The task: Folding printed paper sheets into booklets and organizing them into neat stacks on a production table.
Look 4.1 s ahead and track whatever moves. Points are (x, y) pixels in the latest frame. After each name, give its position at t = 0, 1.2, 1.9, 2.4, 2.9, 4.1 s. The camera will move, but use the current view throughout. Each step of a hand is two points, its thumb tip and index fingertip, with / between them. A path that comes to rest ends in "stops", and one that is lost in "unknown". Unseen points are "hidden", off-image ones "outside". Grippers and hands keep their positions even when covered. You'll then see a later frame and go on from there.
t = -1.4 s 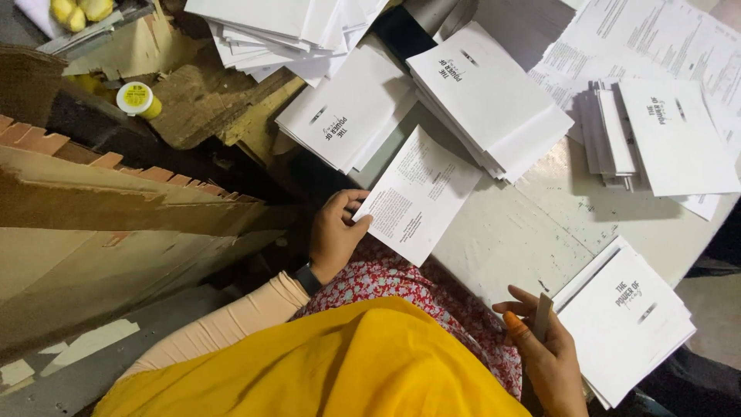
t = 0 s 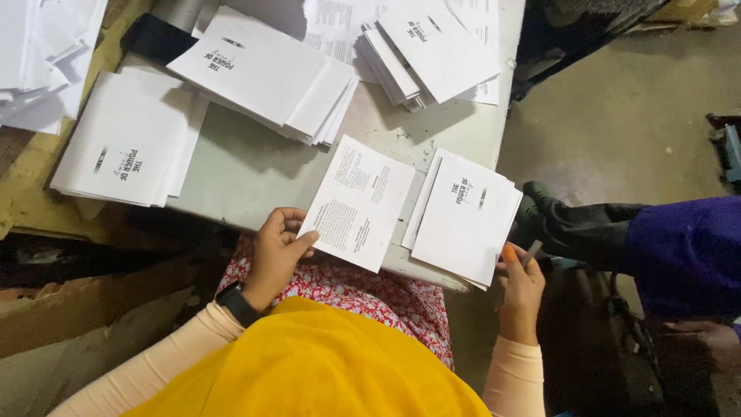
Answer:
stack of white folded booklets: (465, 219) (484, 222) (469, 227) (419, 218) (371, 218) (418, 214)
flat grey folding strip: (531, 254) (528, 253) (520, 260) (477, 241) (420, 230) (465, 241)
left hand: (317, 235)/(304, 216) (428, 231)/(430, 221) (411, 231)/(418, 223) (297, 212)/(302, 194) (331, 210)/(327, 200) (376, 215)/(369, 201)
right hand: (505, 249)/(509, 248) (498, 236)/(502, 235) (487, 251)/(490, 241) (440, 238)/(442, 228) (383, 230)/(402, 224) (428, 232)/(436, 248)

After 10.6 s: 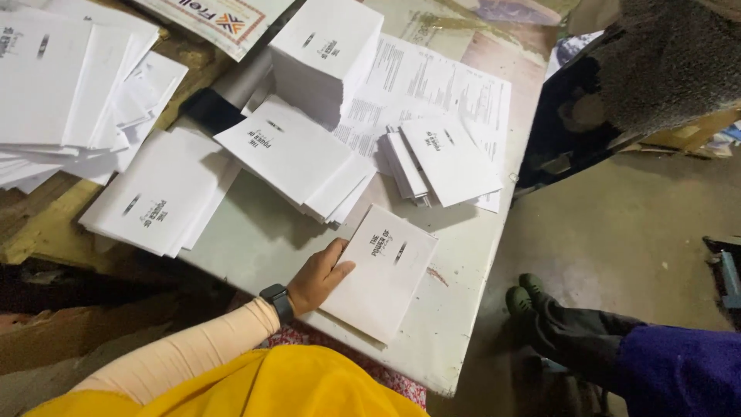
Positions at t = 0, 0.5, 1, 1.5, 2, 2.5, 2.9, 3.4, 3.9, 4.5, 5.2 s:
flat grey folding strip: hidden hidden hidden (500, 271) (495, 263) (487, 259) (482, 247) (486, 251) (490, 251) (499, 254) (471, 258)

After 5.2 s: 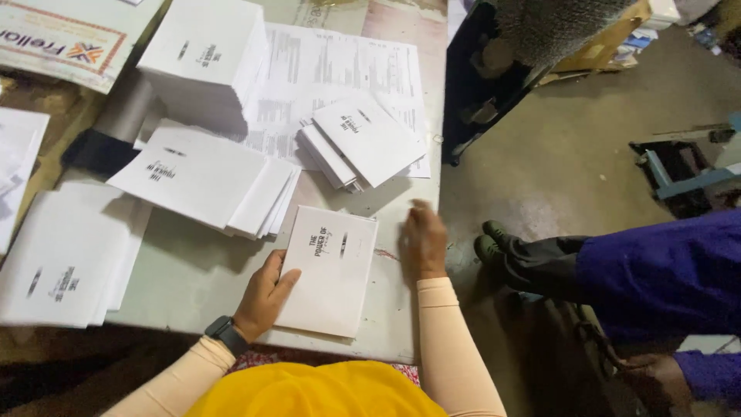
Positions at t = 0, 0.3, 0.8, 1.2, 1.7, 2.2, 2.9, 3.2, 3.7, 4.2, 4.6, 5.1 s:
flat grey folding strip: (415, 228) (405, 234) (407, 233) (424, 231) (410, 236) (410, 237) (411, 237) (413, 239) (393, 245) (395, 242) (395, 243) (401, 243)
right hand: (410, 215)/(406, 206) (400, 217)/(398, 216) (397, 219)/(396, 216) (423, 208)/(433, 205) (396, 216)/(402, 225) (397, 216)/(404, 222) (398, 216)/(403, 223) (404, 213)/(405, 221) (378, 226)/(383, 230) (379, 225)/(382, 227) (378, 226)/(380, 228) (388, 223)/(388, 216)

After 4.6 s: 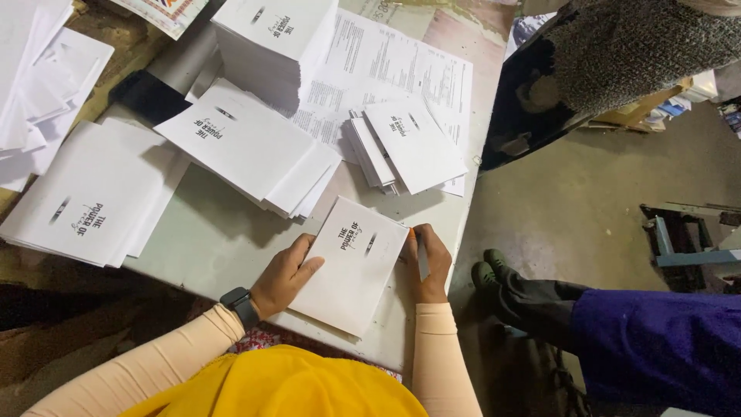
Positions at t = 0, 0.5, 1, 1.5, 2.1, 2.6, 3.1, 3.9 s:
right hand: (410, 234)/(410, 237) (421, 234)/(423, 228) (423, 232)/(428, 229) (417, 233)/(423, 230) (415, 232)/(419, 231) (420, 237)/(424, 238) stops

